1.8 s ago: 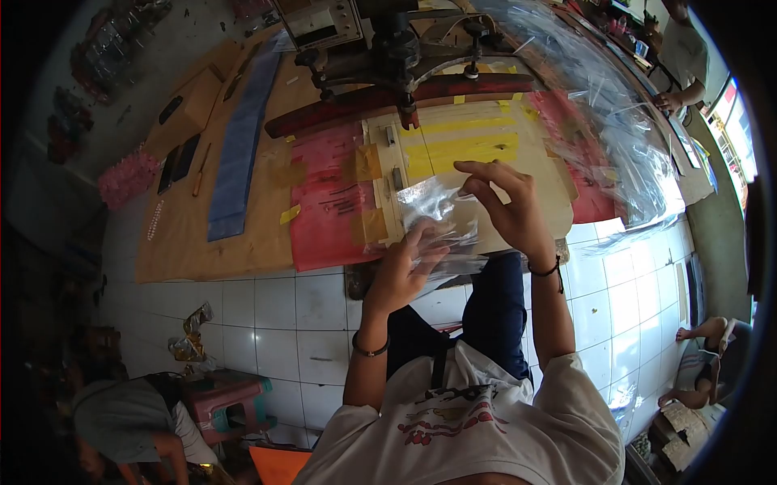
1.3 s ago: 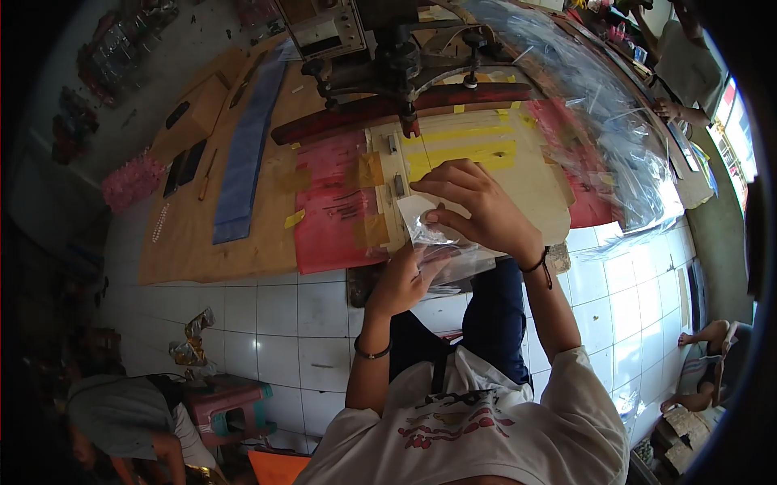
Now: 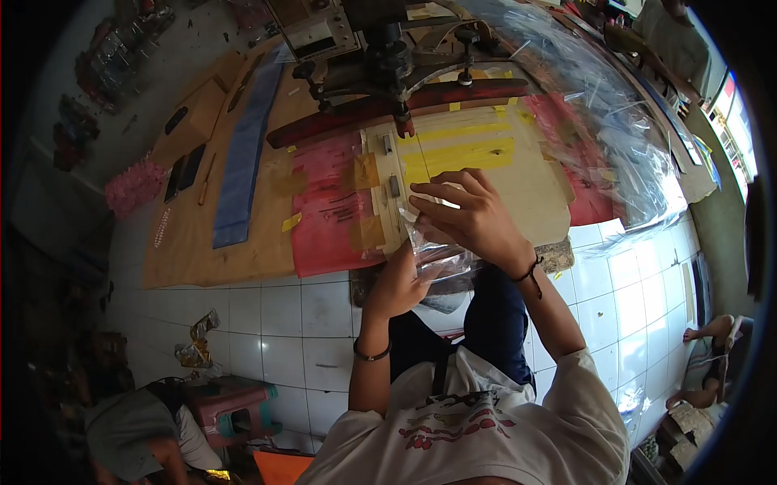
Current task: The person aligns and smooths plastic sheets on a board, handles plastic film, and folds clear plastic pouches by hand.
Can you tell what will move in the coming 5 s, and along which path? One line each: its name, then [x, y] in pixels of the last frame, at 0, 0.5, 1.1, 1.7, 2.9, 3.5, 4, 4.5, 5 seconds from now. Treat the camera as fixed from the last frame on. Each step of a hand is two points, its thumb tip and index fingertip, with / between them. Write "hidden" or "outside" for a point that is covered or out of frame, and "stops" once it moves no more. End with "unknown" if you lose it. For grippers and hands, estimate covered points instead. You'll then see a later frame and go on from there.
left hand: [438, 265]/[425, 225] [435, 265]/[419, 218] [430, 266]/[415, 221] [432, 268]/[414, 215] [434, 266]/[409, 200] stops

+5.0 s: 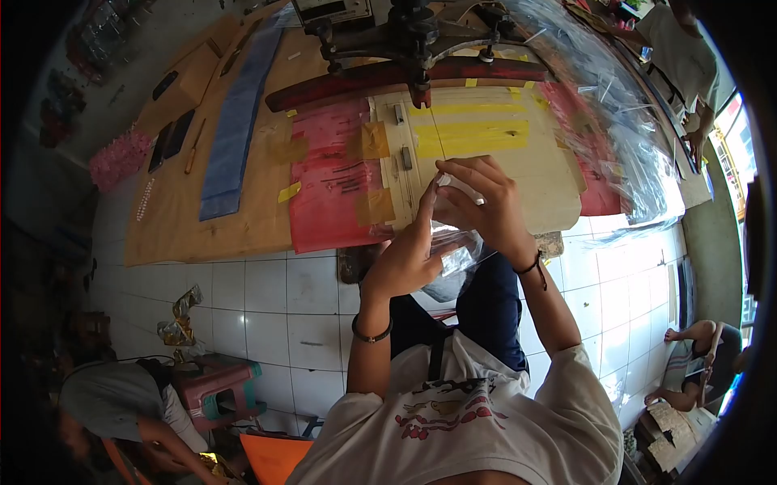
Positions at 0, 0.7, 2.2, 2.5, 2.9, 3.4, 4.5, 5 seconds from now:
clear plastic pouch: [454, 233] [453, 234] [456, 234] [455, 232] [450, 204] [449, 199] stops
left hand: [454, 247]/[428, 178] [439, 249]/[426, 177] [445, 244]/[434, 179] [455, 232]/[434, 173] [440, 206]/[423, 148] [438, 208]/[424, 149] [450, 209]/[428, 145] [457, 198]/[437, 150]
right hand: [443, 196]/[439, 167] [440, 210]/[436, 167] [444, 201]/[442, 168] [450, 194]/[447, 171] [443, 166]/[434, 141] [438, 168]/[432, 143] [441, 163]/[440, 152] [446, 159]/[444, 143]

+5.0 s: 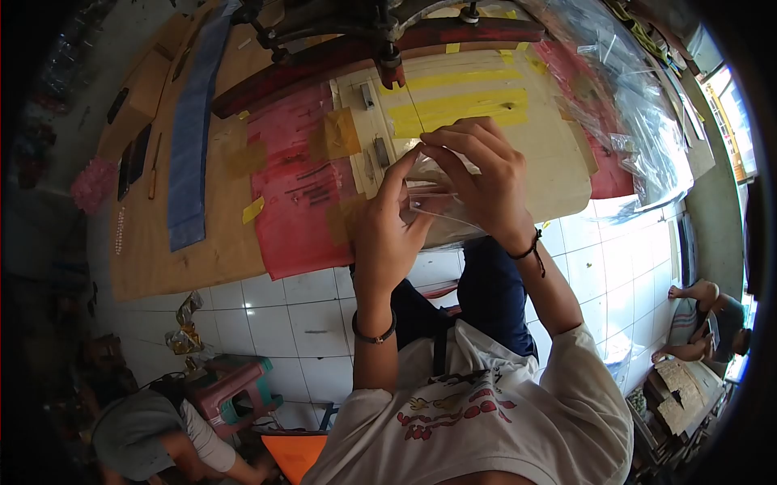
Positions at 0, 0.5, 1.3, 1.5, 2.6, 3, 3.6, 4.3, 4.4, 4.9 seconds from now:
left hand: [448, 199]/[418, 142] [436, 198]/[411, 148] [434, 206]/[402, 140] [434, 205]/[399, 140] [441, 209]/[408, 137] stops
right hand: [431, 154]/[426, 136] [421, 159]/[420, 129] [408, 172]/[414, 135] [408, 171]/[416, 137] [427, 153]/[416, 131] [428, 160]/[424, 140] [427, 159]/[425, 144] [417, 179]/[422, 147] [416, 178]/[422, 148] [421, 169]/[425, 149]

